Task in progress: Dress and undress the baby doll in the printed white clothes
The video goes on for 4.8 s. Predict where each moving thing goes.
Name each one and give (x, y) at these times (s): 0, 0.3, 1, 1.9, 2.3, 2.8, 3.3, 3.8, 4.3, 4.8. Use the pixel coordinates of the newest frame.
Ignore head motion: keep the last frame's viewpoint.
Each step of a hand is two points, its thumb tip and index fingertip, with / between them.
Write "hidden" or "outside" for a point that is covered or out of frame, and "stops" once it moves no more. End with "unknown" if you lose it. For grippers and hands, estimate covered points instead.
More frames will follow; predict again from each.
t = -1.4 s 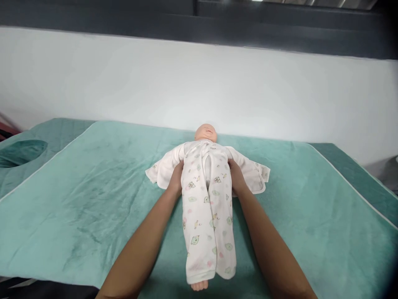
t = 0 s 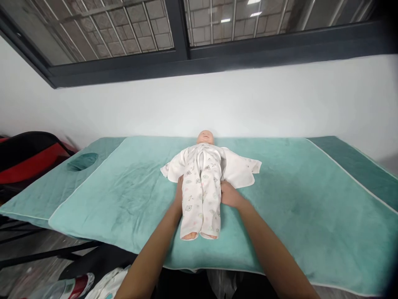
baby doll: (203, 173) (204, 173) (206, 182) stops
printed white baby shirt: (205, 158) (205, 158) (207, 164) (208, 165) (206, 164) (206, 171) (207, 171) (210, 176) (211, 178) (209, 170)
printed white baby pants: (201, 196) (203, 196) (206, 215) stops
right hand: (215, 195)/(210, 197) (217, 188)/(215, 187) (227, 201)/(222, 194) (252, 176)/(254, 176) (237, 161)/(242, 164) (229, 159)/(228, 163) (217, 167)/(214, 164) (209, 152)/(208, 150) (208, 147)/(206, 145) (230, 163)/(232, 156)

